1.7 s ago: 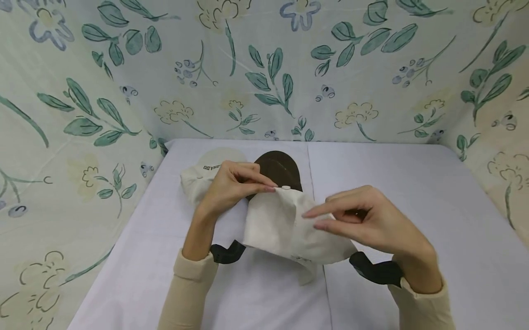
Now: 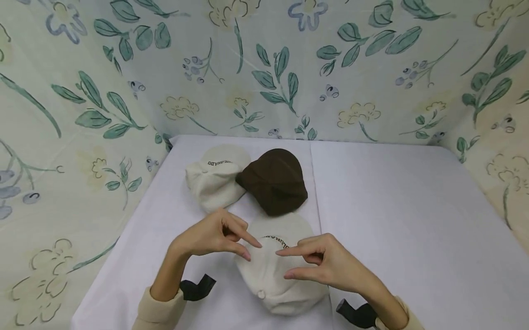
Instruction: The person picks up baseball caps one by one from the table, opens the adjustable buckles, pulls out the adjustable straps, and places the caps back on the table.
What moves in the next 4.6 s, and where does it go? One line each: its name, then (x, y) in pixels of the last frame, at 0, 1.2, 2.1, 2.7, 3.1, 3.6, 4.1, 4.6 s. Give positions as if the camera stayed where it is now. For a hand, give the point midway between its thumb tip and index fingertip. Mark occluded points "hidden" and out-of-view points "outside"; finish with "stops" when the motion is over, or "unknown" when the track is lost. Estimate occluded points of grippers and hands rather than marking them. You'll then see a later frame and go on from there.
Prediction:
white baseball cap with black lettering: (281, 266) (283, 260) (324, 244) (348, 218) (358, 188) (363, 157) (358, 179) (347, 186)
left hand: (257, 255) (260, 262) (306, 220) (332, 186) (349, 157) (361, 124) (342, 155) (337, 180)
right hand: (287, 268) (301, 281) (357, 231) (383, 208) (396, 177) (402, 140) (383, 162) (372, 186)

